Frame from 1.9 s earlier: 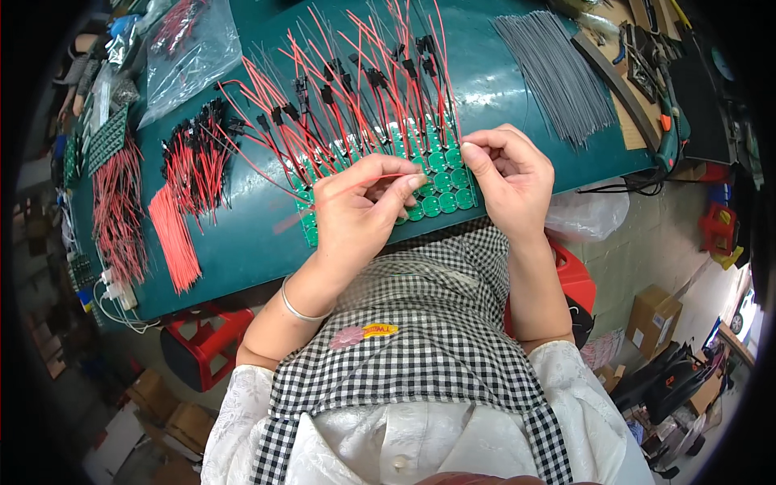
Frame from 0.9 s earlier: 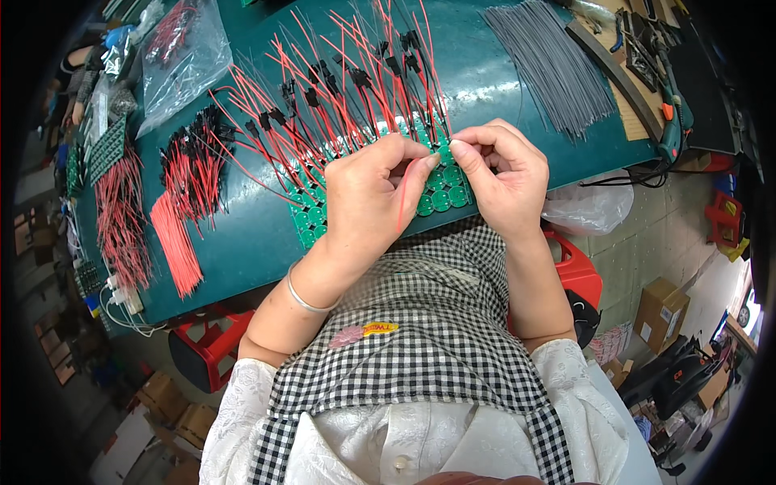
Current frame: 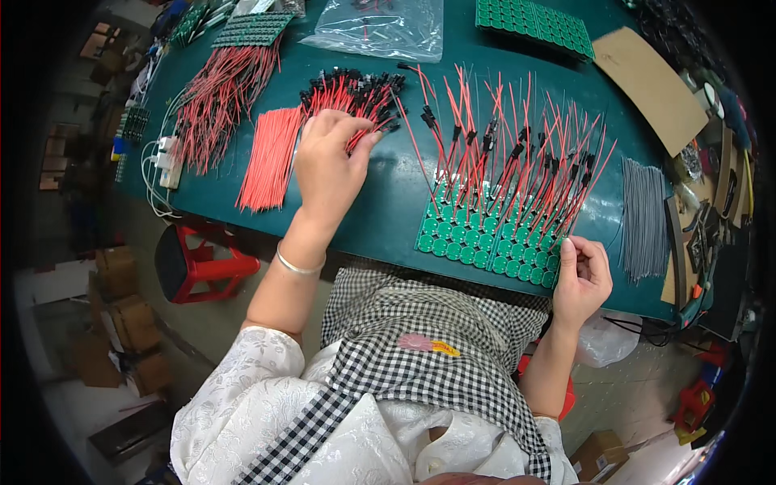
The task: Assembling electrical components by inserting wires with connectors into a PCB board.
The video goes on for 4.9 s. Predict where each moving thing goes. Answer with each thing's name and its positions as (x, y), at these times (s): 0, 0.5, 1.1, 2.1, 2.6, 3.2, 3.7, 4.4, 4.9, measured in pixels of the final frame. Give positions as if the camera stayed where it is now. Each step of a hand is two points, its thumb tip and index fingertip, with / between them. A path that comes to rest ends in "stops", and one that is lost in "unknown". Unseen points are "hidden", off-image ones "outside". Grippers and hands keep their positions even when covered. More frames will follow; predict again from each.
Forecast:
red-black wire with black connector: (364, 131) (412, 216) (517, 267) (511, 248) (517, 250) (504, 231) (506, 228) stops
red-black wire with black connector: hidden hidden hidden hidden hidden (396, 217) (395, 194) (405, 197) (405, 199)
red-black wire with black connector: hidden hidden hidden (386, 171) (386, 171) (404, 212) (411, 198) stops
red-black wire with black connector: hidden (394, 136) (394, 136) (394, 136) (394, 136) (415, 183) stops
left hand: (376, 137)/(368, 127) (429, 214)/(423, 210) (477, 284)/(480, 274) (449, 243)/(445, 220) (443, 236)/(430, 227) (397, 214)/(386, 215) (391, 196)/(390, 191) (404, 203)/(406, 196) (406, 204)/(407, 198)
right hand: (565, 239)/(570, 239) (522, 264)/(527, 248) (522, 258)/(515, 258) (493, 253)/(493, 245) (488, 252)/(494, 250) (480, 231)/(487, 232) stops

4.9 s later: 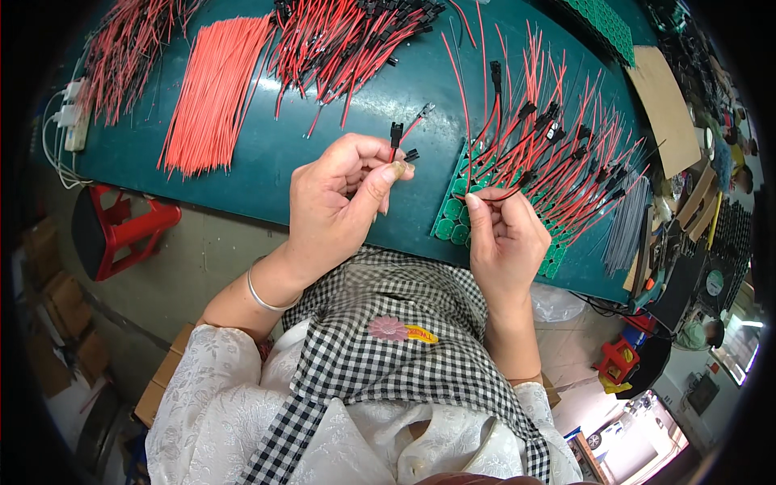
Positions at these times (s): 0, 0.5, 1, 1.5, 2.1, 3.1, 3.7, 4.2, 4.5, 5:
red-black wire with black connector: (497, 198) (483, 165) hidden hidden hidden hidden hidden hidden hidden hidden
red-black wire with black connector: (392, 159) (404, 165) (500, 234) (515, 215) (518, 212) (512, 211) (506, 189) (500, 186) stops
red-black wire with black connector: (405, 160) (405, 160) (405, 160) (386, 171) (377, 156) (386, 161) (418, 191) stops
left hand: (393, 165)/(393, 157) (398, 172)/(401, 163) (453, 243)/(456, 236) (387, 174)/(378, 165) (371, 152)/(358, 158) (386, 164)/(381, 162) (412, 195)/(409, 195) (421, 195)/(415, 196) stops
right hand: (470, 196)/(481, 203) (459, 187)/(475, 197) (508, 226)/(507, 212) (489, 206)/(493, 203) (490, 203)/(489, 212) (485, 200)/(495, 214) (478, 186)/(492, 201) (480, 184)/(497, 195) (479, 182)/(497, 190) (477, 187)/(494, 188)

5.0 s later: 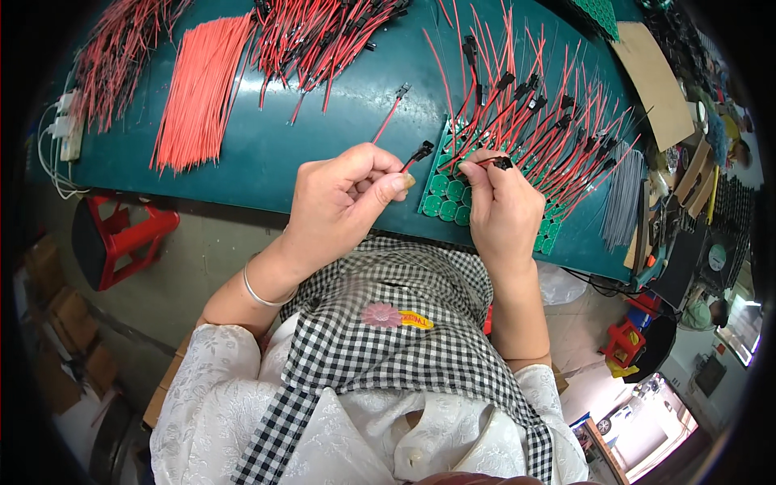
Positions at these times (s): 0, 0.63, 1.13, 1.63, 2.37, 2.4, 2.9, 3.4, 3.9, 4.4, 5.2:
red-black wire with black connector: (403, 170) (401, 171) (399, 171) (424, 191) (506, 194) (506, 195) (507, 196) (514, 193) (514, 190) (506, 184) (509, 182)
red-black wire with black connector: (384, 125) (384, 125) (384, 125) (384, 125) (384, 125) (384, 125) (380, 131) (360, 104) (360, 117) (366, 122) (367, 122)
left hand: (400, 178)/(397, 178) (398, 178)/(395, 178) (401, 177)/(396, 175) (423, 198)/(421, 193) (392, 157)/(388, 147) (383, 149)/(377, 139) (357, 141)/(348, 139) (355, 134)/(363, 119) (364, 140)/(368, 135) (368, 145)/(374, 141) (374, 147)/(377, 145)
right hand: (462, 165)/(479, 165) (465, 167)/(475, 168) (460, 165)/(475, 173) (460, 170)/(481, 173) (486, 187)/(485, 188) (486, 186)/(485, 188) (483, 188)/(484, 185) (485, 186)/(485, 194) (486, 180)/(489, 191) (484, 177)/(493, 189) (484, 173)/(494, 188)

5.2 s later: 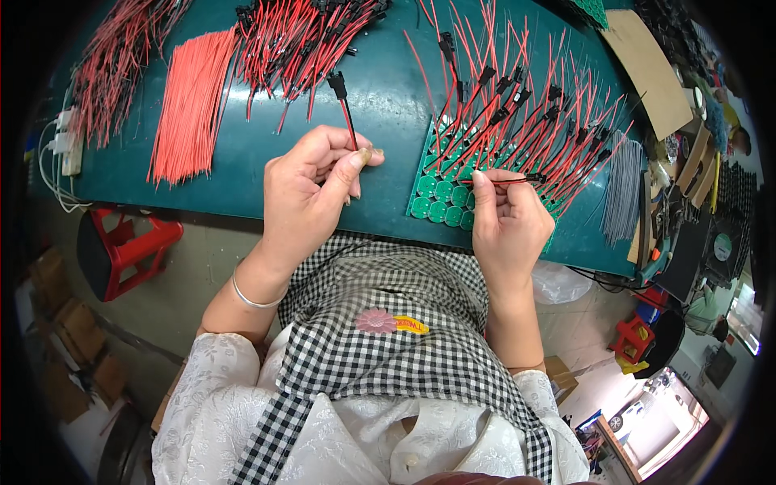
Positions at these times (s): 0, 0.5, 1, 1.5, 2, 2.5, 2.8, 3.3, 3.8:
red-black wire with black connector: (502, 181) (473, 156) hidden hidden hidden hidden hidden hidden hidden
red-black wire with black connector: (350, 127) (388, 134) (502, 251) (518, 202) (515, 201) (508, 201) (509, 202) (507, 197) (491, 162)
red-black wire with black connector: hidden hidden hidden hidden (293, 81) (294, 106) (358, 156) (368, 141) (429, 181)
bunch of red-black connector wires: (301, 42) (301, 42) (301, 42) (305, 26) (311, 48) stops
left hand: (361, 152)/(365, 149) (382, 174)/(386, 170) (432, 243)/(431, 235) (327, 78)/(293, 84) (318, 78)/(292, 92) (316, 98)/(306, 98) (369, 150)/(376, 137) (373, 148)/(380, 137) (417, 205)/(431, 189)
right hand: (476, 173)/(487, 188) (460, 166)/(480, 178) (475, 250)/(474, 241) (486, 196)/(487, 202) (485, 189)/(491, 190) (481, 189)/(489, 191) (483, 190)/(490, 190) (482, 187)/(490, 193) (480, 179)/(494, 182)

